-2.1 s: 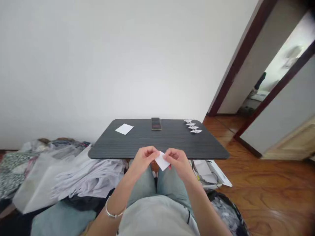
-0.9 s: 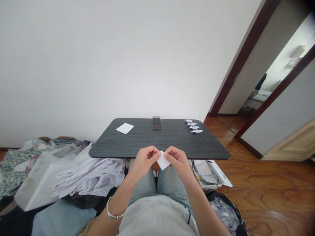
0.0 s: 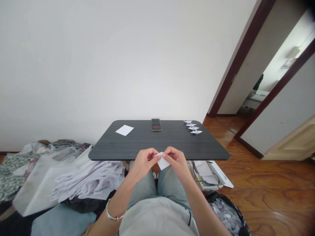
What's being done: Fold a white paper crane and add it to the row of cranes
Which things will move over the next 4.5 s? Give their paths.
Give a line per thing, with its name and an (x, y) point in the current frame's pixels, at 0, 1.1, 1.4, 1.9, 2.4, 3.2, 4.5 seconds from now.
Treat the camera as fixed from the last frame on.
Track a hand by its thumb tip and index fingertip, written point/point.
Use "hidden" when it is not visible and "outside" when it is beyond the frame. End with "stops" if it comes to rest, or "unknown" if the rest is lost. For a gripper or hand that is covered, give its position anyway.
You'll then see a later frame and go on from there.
right hand: (162, 154)/(166, 158) (162, 154)/(165, 159) (163, 154)/(166, 159) (164, 156)/(166, 161) (163, 155)/(165, 160) (164, 156)/(166, 159) (161, 163)/(161, 162)

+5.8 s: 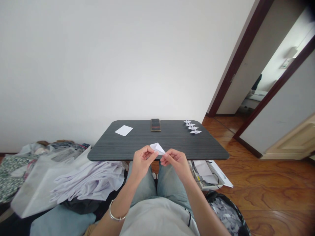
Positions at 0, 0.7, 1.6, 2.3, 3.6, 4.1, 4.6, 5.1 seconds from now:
left hand: (159, 153)/(155, 156) (159, 151)/(156, 155) (159, 151)/(155, 155) (159, 152)/(158, 153) (159, 151)/(155, 153) (158, 149)/(153, 144) (161, 156)/(155, 146) (158, 155)/(157, 145)

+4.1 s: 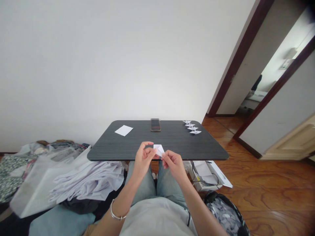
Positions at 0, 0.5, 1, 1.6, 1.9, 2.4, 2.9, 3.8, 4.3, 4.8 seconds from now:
partly folded white origami paper: (159, 150) (158, 151) (157, 152) (157, 153) (157, 153) (156, 153) (157, 153) (158, 155) (159, 157) (157, 153)
left hand: (158, 149)/(153, 144) (161, 156)/(155, 146) (158, 155)/(156, 145) (161, 157)/(156, 145) (161, 158)/(156, 145) (159, 157)/(155, 144) (158, 155)/(155, 145) (159, 155)/(155, 153) (161, 157)/(156, 155) (157, 152)/(154, 148)
right hand: (162, 153)/(163, 161) (161, 155)/(163, 163) (162, 155)/(163, 162) (159, 157)/(163, 164) (159, 159)/(161, 164) (162, 162)/(160, 167) (162, 158)/(163, 164) (165, 152)/(166, 158) (165, 151)/(167, 158) (163, 154)/(163, 151)

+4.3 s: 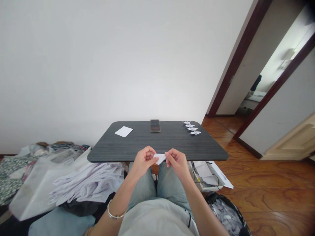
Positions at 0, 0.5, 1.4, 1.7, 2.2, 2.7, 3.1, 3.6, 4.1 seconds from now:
left hand: (161, 158)/(156, 156) (157, 153)/(154, 149) (157, 153)/(157, 149) (157, 152)/(153, 152) (157, 150)/(159, 152) (159, 155)/(158, 153) (158, 156)/(161, 152) stops
right hand: (165, 152)/(167, 159) (163, 155)/(163, 152) (162, 159)/(159, 157) (163, 156)/(159, 157) (164, 154)/(165, 159) (164, 153)/(165, 159) (165, 153)/(167, 153) (164, 155)/(163, 155) (161, 161)/(161, 153)

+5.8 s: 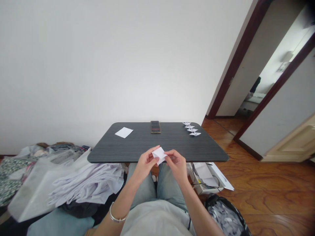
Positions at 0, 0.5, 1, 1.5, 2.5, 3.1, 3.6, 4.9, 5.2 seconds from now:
left hand: (161, 158)/(161, 147) (161, 157)/(160, 151) (160, 157)/(161, 149) (160, 156)/(160, 151) (158, 151)/(161, 153) (157, 152)/(160, 151) (156, 152)/(160, 151) (164, 160)/(163, 148) (166, 161)/(166, 152)

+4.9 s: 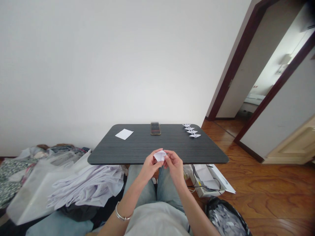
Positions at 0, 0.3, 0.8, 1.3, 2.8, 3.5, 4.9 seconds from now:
partly folded white origami paper: (160, 156) (160, 157) (160, 157) (162, 158) (162, 160) (162, 162) (163, 165)
left hand: (165, 161)/(163, 150) (166, 163)/(166, 153) (167, 163)/(167, 155) (157, 153)/(165, 153) (164, 159)/(166, 152) (166, 162)/(168, 153) (169, 165)/(171, 158)

